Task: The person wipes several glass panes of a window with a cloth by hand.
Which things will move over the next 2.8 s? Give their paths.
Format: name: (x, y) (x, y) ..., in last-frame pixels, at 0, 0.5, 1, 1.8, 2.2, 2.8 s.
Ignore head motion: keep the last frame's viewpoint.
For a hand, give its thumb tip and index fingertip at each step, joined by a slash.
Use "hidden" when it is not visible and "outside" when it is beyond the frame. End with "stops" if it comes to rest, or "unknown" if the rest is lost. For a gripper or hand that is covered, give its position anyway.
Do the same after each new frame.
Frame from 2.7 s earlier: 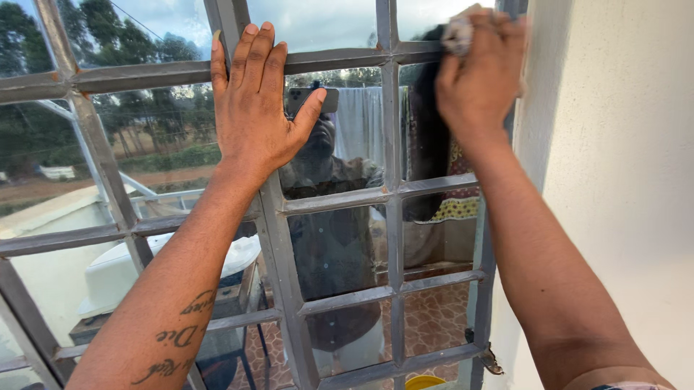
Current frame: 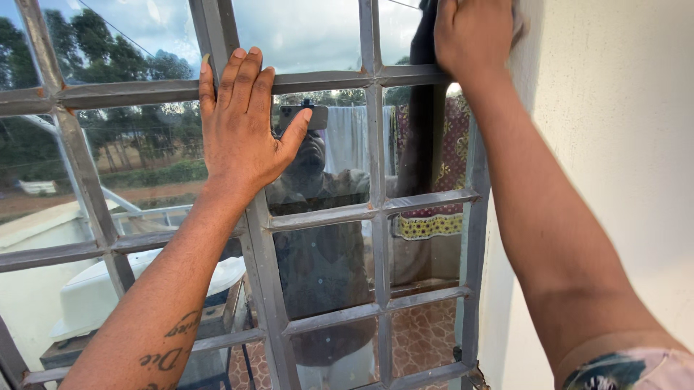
beige cleaning cloth: (507, 19) (502, 31) (458, 68) (393, 123) (410, 137) (416, 138)

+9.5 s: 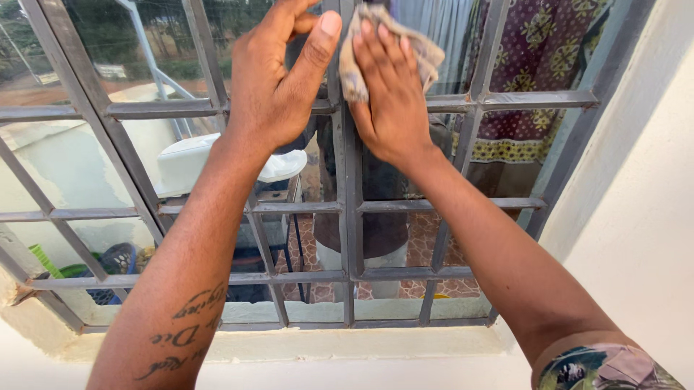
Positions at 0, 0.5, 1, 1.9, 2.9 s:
beige cleaning cloth: (390, 52) (387, 60) (443, 109) (497, 20) (451, 16)
left hand: (330, 33)/(322, 8) (344, 106)/(328, 80) (358, 136)/(338, 115) (388, 171)/(350, 137) (392, 169)/(353, 134)
right hand: (358, 94)/(363, 33) (362, 98)/(359, 39) (413, 123)/(426, 94) (454, 40)/outside (401, 28)/outside

